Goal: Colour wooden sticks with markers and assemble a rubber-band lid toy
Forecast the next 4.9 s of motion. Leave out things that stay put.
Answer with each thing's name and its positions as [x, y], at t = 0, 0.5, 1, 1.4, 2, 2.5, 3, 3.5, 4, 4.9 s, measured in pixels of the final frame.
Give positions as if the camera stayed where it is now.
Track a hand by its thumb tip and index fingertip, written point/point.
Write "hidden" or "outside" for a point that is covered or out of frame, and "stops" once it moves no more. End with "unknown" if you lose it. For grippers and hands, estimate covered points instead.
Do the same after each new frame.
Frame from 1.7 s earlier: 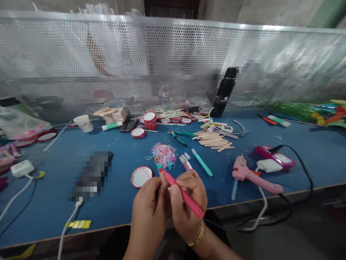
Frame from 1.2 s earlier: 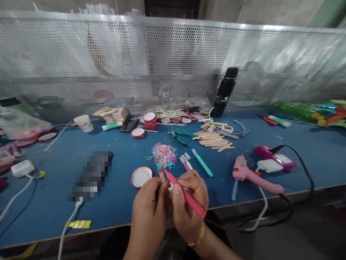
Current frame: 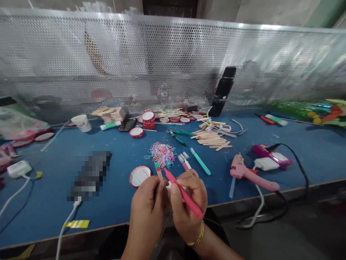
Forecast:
coral red marker: [184, 194] [221, 179] [206, 171] [202, 169] [196, 167] [195, 162] stops
white marker with green end: [188, 164] [188, 164] [188, 164] [188, 164] [188, 164] [188, 164] [190, 169] [188, 168] [194, 170] [209, 173]
left hand: [164, 181]/[165, 196] [163, 179]/[168, 188] [163, 179]/[168, 189] [162, 180]/[168, 189] [162, 180]/[167, 191] stops
right hand: [177, 185]/[176, 187] [215, 176]/[209, 172] [205, 168]/[201, 168] [201, 168]/[198, 169] [195, 167]/[196, 165] [198, 165]/[201, 169] [193, 171]/[196, 176] [191, 171]/[195, 175] [200, 171]/[201, 175] [210, 168]/[211, 172]

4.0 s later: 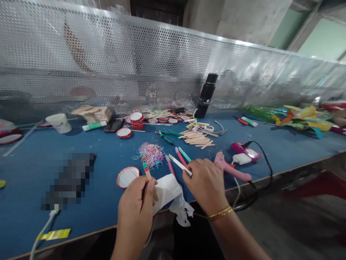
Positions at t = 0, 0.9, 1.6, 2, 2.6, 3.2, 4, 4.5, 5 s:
wooden stick with green and red tip: [151, 181] [150, 180] [150, 181] [148, 179] [150, 178] [149, 173] [143, 171] [147, 170] [140, 171]
white marker with green end: [181, 166] [192, 165] [208, 170] [171, 189] [174, 178] [171, 174] [170, 176] [170, 173] [162, 183]
left hand: [152, 179]/[156, 190] [151, 180]/[156, 191] [152, 180]/[157, 192] [152, 180]/[152, 197] [152, 181]/[155, 193] [151, 175]/[154, 189] [145, 169]/[150, 181] [150, 173]/[153, 185] [141, 171]/[148, 176]
right hand: [187, 169]/[188, 172] [196, 165]/[196, 168] [206, 168]/[208, 175] [164, 189]/[160, 183] [166, 175]/[163, 167] [164, 171]/[163, 162] [161, 168]/[159, 165] [161, 163]/[160, 166] [157, 178]/[151, 174]

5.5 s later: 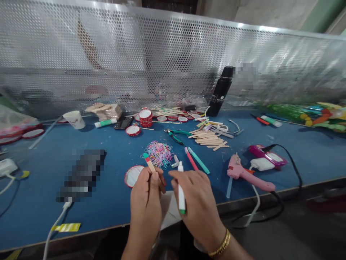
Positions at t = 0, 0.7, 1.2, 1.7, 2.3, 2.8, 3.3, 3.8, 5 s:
white marker with green end: [181, 188] [191, 174] [181, 189] [177, 186] stops
left hand: [157, 170]/[165, 179] [156, 173]/[163, 178] [158, 174]/[163, 186] stops
right hand: [176, 183]/[169, 178] [183, 163]/[180, 163] [168, 178]/[170, 183] [165, 177]/[166, 180] [164, 176]/[164, 180] [166, 177]/[166, 180] [165, 176]/[165, 180] [165, 177]/[165, 181] [168, 175]/[167, 180]

